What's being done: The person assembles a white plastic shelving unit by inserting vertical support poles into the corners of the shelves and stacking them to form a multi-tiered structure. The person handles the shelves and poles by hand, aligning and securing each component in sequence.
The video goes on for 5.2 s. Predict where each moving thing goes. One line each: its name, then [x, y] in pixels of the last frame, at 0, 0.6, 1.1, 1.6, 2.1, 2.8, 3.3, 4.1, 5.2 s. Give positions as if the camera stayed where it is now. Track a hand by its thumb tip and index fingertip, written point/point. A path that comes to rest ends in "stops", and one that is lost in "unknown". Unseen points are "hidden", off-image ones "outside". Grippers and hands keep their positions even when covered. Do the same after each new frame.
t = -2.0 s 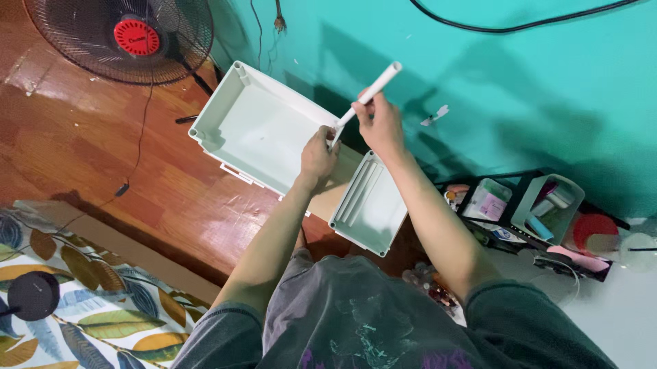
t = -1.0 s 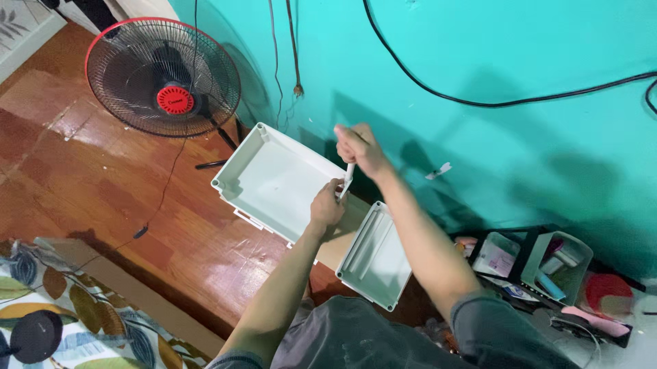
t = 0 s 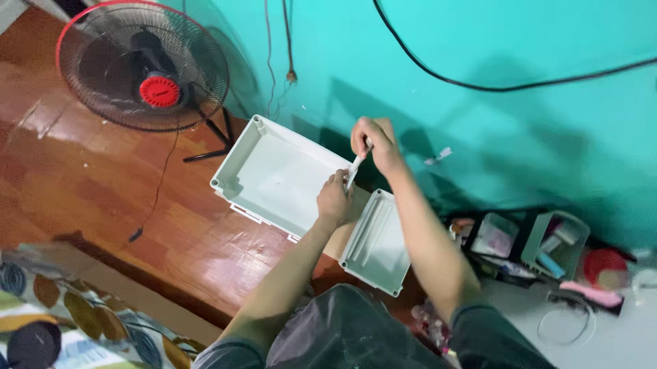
white plastic pole: [359, 159] [361, 158] [360, 160] [365, 156] [359, 158] [357, 160] [355, 162] [352, 173] hidden

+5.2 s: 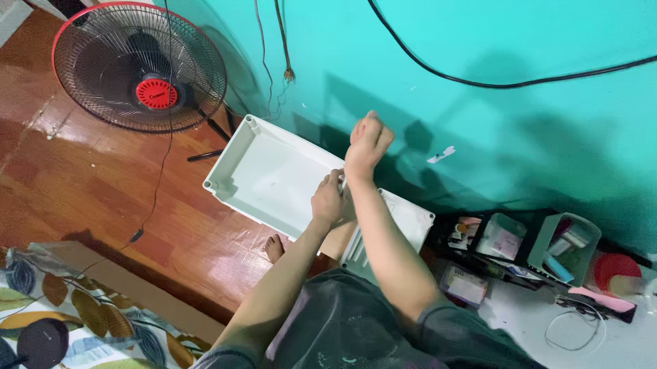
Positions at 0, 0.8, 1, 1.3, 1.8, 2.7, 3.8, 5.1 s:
white plastic pole: hidden [355, 158] [354, 159] [352, 160] [347, 175] [351, 155] [367, 151] [367, 151]
left hand: [346, 189]/[342, 173] [348, 189]/[343, 173] [348, 188]/[344, 172] [348, 187]/[343, 171] [346, 188]/[343, 171] [346, 184]/[340, 170] [362, 258]/[362, 258] [361, 236]/[363, 234]
right hand: [370, 112]/[366, 139] [356, 126]/[361, 150] [357, 117]/[367, 140] [360, 118]/[360, 141] [370, 115]/[367, 139] [372, 122]/[356, 127] [377, 261]/[379, 260] [421, 254]/[420, 251]

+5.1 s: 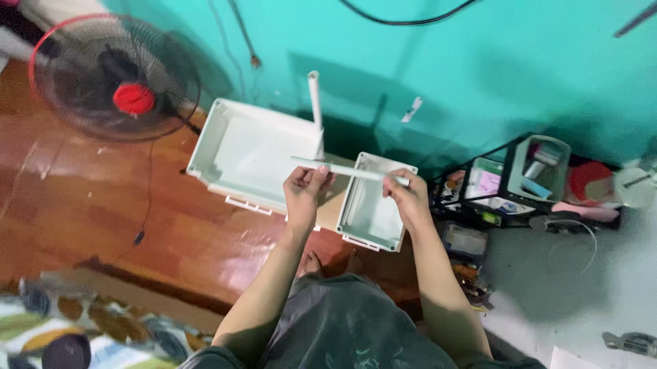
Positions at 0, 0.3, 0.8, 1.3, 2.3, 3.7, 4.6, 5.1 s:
white plastic pole: [349, 171] [327, 166] [300, 163] [290, 165] [235, 62] [152, 61] stops
left hand: [322, 167]/[325, 167] [295, 170]/[300, 163] [263, 169]/[269, 161] [252, 172]/[259, 168] [191, 102]/[180, 89] [204, 115]/[203, 96] stops
right hand: [387, 180]/[386, 179] [367, 165]/[367, 163] [329, 162]/[333, 153] [321, 160]/[324, 155] [227, 48]/[231, 54] [123, 24]/[153, 48] [155, 9]/[160, 42] [131, 10]/[157, 42]

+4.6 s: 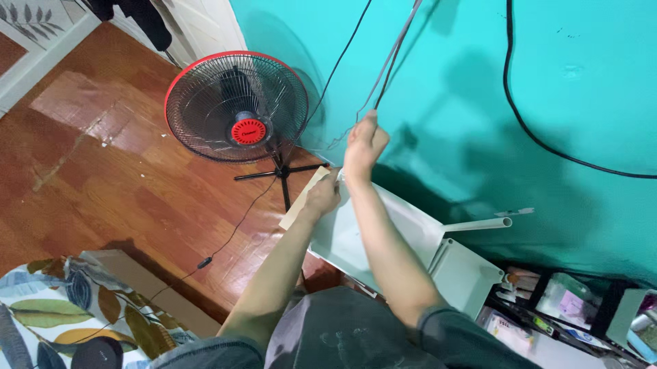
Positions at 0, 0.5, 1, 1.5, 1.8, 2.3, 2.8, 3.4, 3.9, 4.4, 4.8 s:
left hand: [337, 187]/[339, 170] [337, 188]/[339, 168] [337, 187]/[340, 167] [337, 188]/[340, 169] [340, 166]/[338, 148] [347, 117]/[341, 140] [362, 124]/[350, 144] [358, 123]/[346, 139] [354, 120]/[350, 141] [350, 118]/[350, 139] [347, 120]/[353, 147]
right hand: [374, 115]/[362, 143] [351, 110]/[357, 141] [336, 126]/[358, 143] [352, 137]/[343, 134] [357, 183]/[367, 161] [359, 183]/[369, 184] stops

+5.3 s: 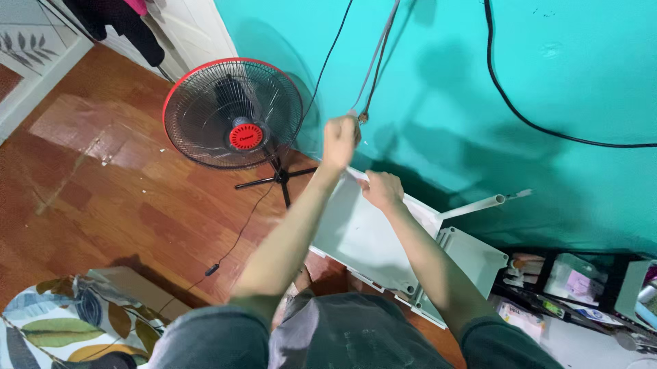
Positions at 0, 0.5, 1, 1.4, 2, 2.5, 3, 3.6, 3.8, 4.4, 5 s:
white plastic pole: hidden [342, 154] [341, 157] hidden hidden hidden [345, 146] [349, 136] stops
left hand: [351, 115]/[351, 139] [358, 120]/[345, 141] [355, 124]/[344, 142] [346, 119]/[352, 142] [346, 119]/[349, 140] [343, 117]/[349, 141] [345, 117]/[353, 140] [373, 216]/[372, 219] [386, 243]/[386, 246] [452, 316]/[451, 323] [466, 306]/[462, 297]
right hand: [360, 182]/[370, 183] [359, 182]/[370, 183] [359, 182]/[369, 183] [361, 182]/[369, 183] [359, 181]/[369, 182] [360, 182]/[368, 181] [360, 180]/[371, 179] [402, 208]/[403, 202] [438, 234]/[438, 229] [502, 326]/[502, 321] [475, 296]/[474, 302]

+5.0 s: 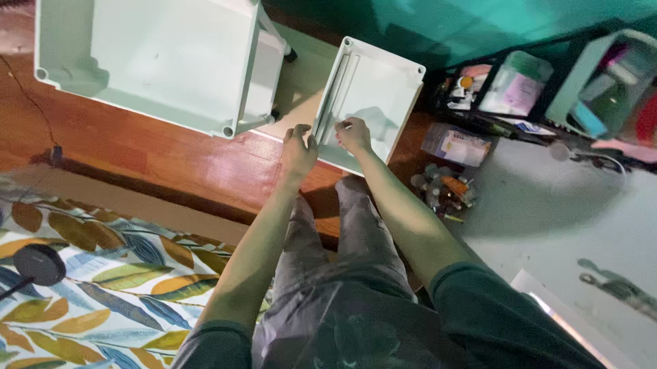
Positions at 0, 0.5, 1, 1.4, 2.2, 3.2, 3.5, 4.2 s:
white plastic pole: [341, 97] [341, 98] [314, 127] [289, 121] [247, 104] [264, 53] [223, 63] [202, 108]
left hand: [311, 136]/[307, 126] [307, 133]/[305, 121] [294, 112]/[295, 103] [227, 114]/[243, 101] [176, 126]/[176, 108] [224, 123]/[205, 107] [226, 122]/[208, 109] [215, 149]/[179, 108]
right hand: [336, 124]/[339, 130] [332, 121]/[340, 125] [342, 155]/[348, 147] [339, 143]/[337, 133] [295, 113]/[305, 79] [236, 65]/[242, 55] [190, 92]/[191, 74] [198, 103]/[175, 72]

